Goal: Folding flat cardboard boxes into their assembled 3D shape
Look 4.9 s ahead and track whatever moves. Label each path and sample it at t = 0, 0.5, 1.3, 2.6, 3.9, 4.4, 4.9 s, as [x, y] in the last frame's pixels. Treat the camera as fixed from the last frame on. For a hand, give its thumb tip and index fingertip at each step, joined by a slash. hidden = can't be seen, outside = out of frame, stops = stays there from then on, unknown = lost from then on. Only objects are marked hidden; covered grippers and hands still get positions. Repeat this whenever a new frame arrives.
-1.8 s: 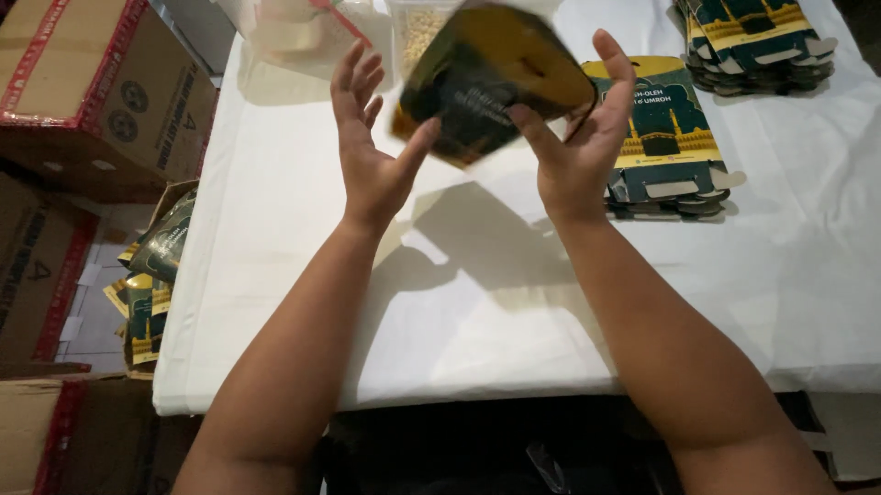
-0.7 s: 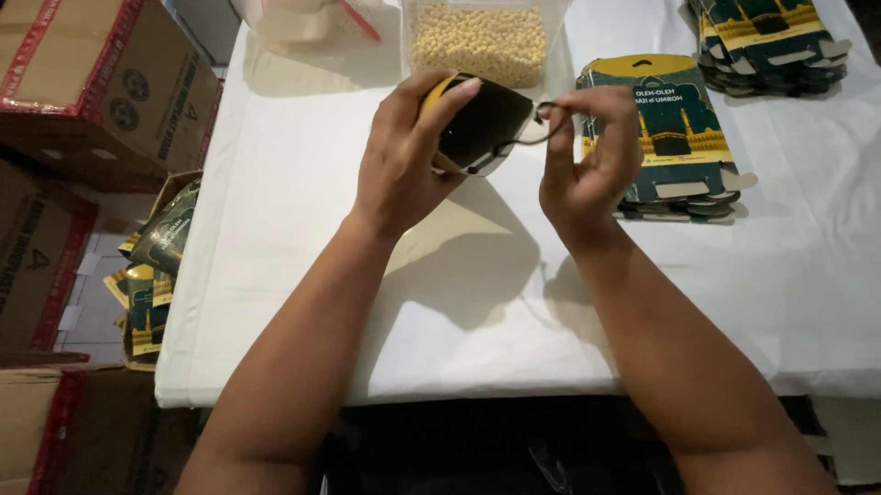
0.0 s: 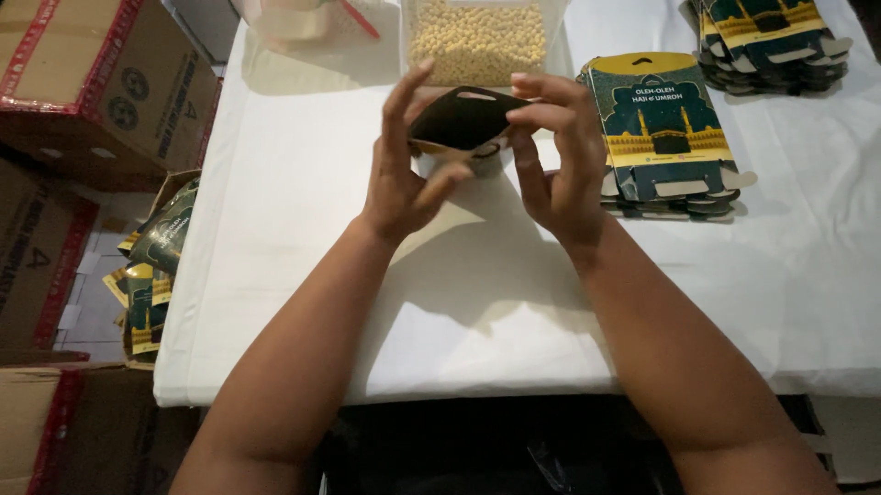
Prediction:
green and yellow printed gift box: [465, 131] [462, 125] [469, 120] [476, 139] [229, 125] [154, 248] hidden
left hand: [466, 175]/[424, 66] [422, 105]/[404, 55] [448, 114]/[415, 110] [449, 124]/[423, 140] [214, 175]/[147, 140] [19, 194]/[21, 185] [467, 154]/[459, 130]
right hand: [519, 127]/[513, 119] [498, 128]/[512, 95] [513, 112]/[526, 89] [487, 131]/[467, 118] [465, 180]/[452, 138] [457, 180]/[448, 156] [473, 151]/[466, 131]

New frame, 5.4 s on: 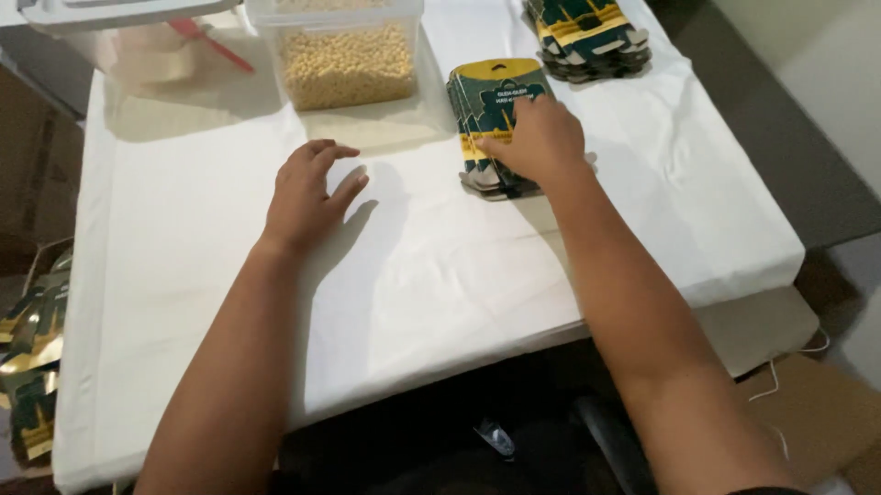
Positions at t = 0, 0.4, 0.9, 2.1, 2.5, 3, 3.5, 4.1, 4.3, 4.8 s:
green and yellow printed gift box: [585, 22] [578, 22] [312, 120] [312, 126] [338, 115] [320, 136] stops
left hand: [361, 177]/[355, 153] [358, 171]/[357, 155] [293, 140]/[292, 122] [369, 174]/[274, 91] [382, 180]/[292, 88] [315, 153]/[303, 125] [331, 141]/[302, 86] [346, 178]/[343, 147] [338, 182]/[306, 140] [331, 182]/[329, 170]
right hand: [477, 141]/[521, 120] [567, 73]/[575, 61] [383, 96]/[356, 43] [368, 178]/[337, 103] [374, 136]/[370, 99] [365, 138]/[370, 105] [398, 147]/[392, 106] [360, 169]/[373, 139] [351, 176]/[351, 153] [348, 180]/[355, 159]

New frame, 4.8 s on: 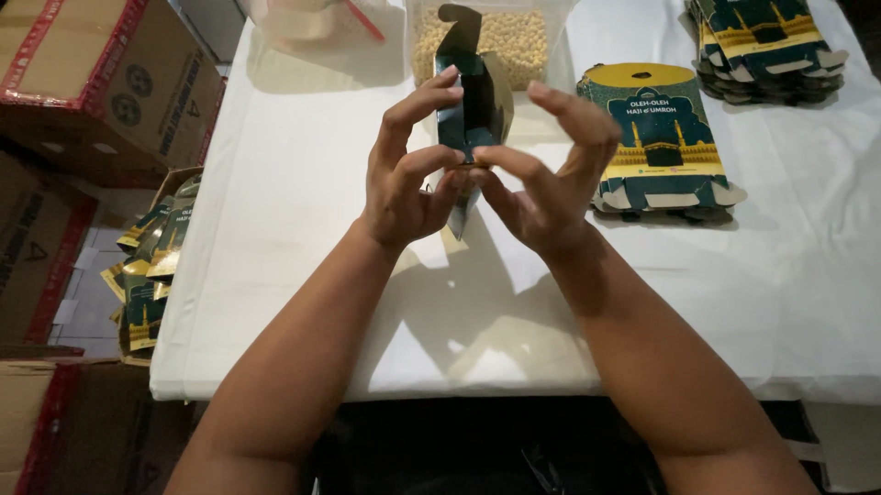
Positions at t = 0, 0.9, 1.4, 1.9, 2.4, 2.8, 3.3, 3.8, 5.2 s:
green and yellow printed gift box: [471, 117] [506, 101] [497, 109] [485, 110] [488, 101] [481, 106] [482, 108] [497, 111] [502, 123]
left hand: [455, 170]/[454, 157] [461, 143]/[442, 97] [486, 173]/[486, 132] [482, 161]/[481, 145] [461, 142]/[460, 124] [460, 135]/[435, 105] [456, 130]/[476, 130] [458, 136]/[476, 123] [485, 154]/[472, 120]
right hand: [470, 171]/[481, 149] [521, 123]/[538, 94] [512, 153]/[514, 138] [507, 152]/[497, 138] [487, 180]/[485, 128] [522, 154]/[534, 125] [516, 105]/[558, 124] [545, 95]/[557, 100] [498, 124]/[493, 127]

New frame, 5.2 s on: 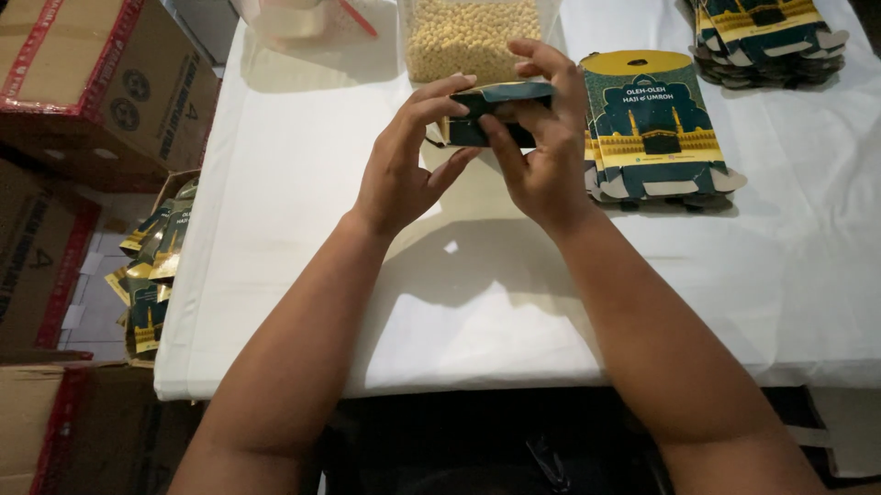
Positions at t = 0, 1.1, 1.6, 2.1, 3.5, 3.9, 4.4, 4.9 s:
green and yellow printed gift box: [493, 114] [454, 116] [448, 118] [434, 114] [451, 114] [474, 128] [447, 101] [478, 115]
left hand: [477, 146]/[462, 112] [447, 141]/[465, 111] [467, 145]/[461, 135] [446, 126]/[441, 129] [427, 118]/[385, 74] [491, 187]/[467, 127] [480, 141]/[437, 112] [481, 149]/[447, 128]
right hand: [488, 115]/[484, 118] [485, 126]/[472, 76] [481, 125]/[465, 90] [468, 144]/[466, 107] [466, 153]/[484, 108] [522, 163]/[486, 113] [493, 142]/[490, 160] [489, 123]/[524, 138]

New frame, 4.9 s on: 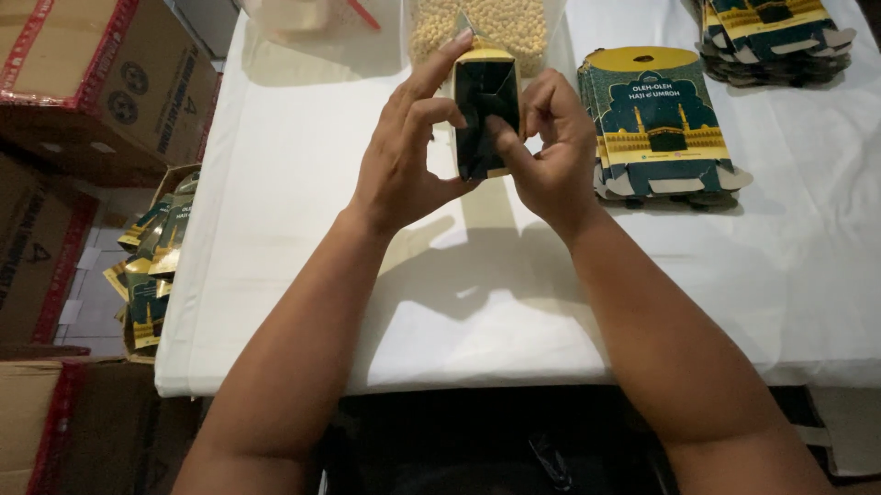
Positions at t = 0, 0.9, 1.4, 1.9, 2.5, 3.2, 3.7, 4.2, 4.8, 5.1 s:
green and yellow printed gift box: [486, 110] [469, 108] [469, 120] [471, 113] [472, 56] [456, 96] [474, 118] [458, 124] stops
left hand: [488, 144]/[454, 123] [446, 124]/[427, 57] [459, 162]/[438, 112] [466, 133]/[437, 84] [395, 79]/[364, 52] [479, 147]/[413, 42] [474, 153]/[450, 64] [422, 121]/[438, 72] [405, 101]/[416, 68] [413, 107]/[399, 78]
right hand: [497, 118]/[532, 133] [477, 136]/[515, 89] [473, 159]/[503, 110] [474, 142]/[539, 70] [521, 89]/[580, 32] [516, 97]/[515, 61] [525, 123]/[510, 100] [504, 125]/[501, 101] [478, 138]/[513, 67] [479, 135]/[508, 66]

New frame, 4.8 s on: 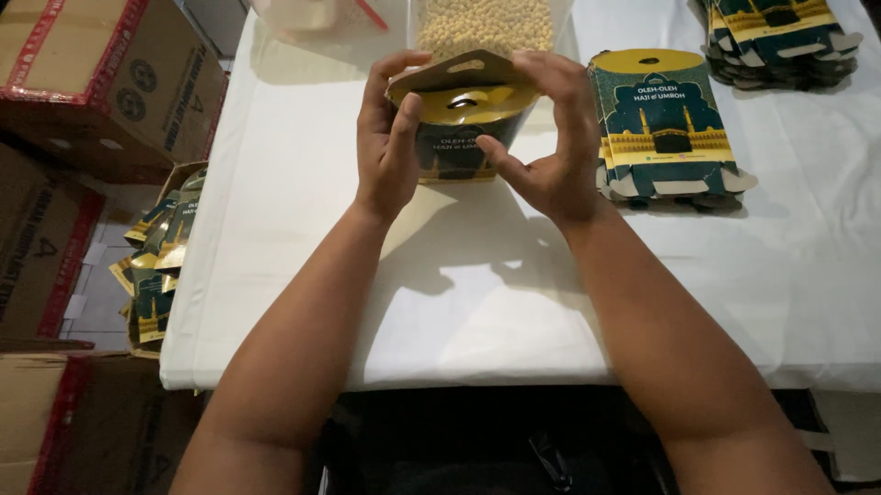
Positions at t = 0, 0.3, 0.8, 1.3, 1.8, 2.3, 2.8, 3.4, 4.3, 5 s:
green and yellow printed gift box: [461, 118] [461, 120] [457, 131] [461, 135] [465, 139] [391, 148] [78, 201] [166, 217] [174, 247] hidden
left hand: [413, 96]/[424, 63] [421, 102]/[407, 73] [448, 102]/[417, 115] [417, 86]/[424, 120] [420, 101]/[423, 46] [404, 187]/[355, 112] [114, 224]/[80, 218] [194, 248]/[150, 231] [186, 164]/[162, 158] [474, 148]/[471, 126]
right hand: [484, 133]/[520, 63] [485, 130]/[516, 62] [475, 129]/[502, 94] [504, 106]/[488, 115] [514, 118]/[489, 111] [452, 190]/[434, 155] [448, 182]/[438, 166] [449, 193]/[440, 167] [447, 190]/[442, 167] [501, 120]/[509, 147]

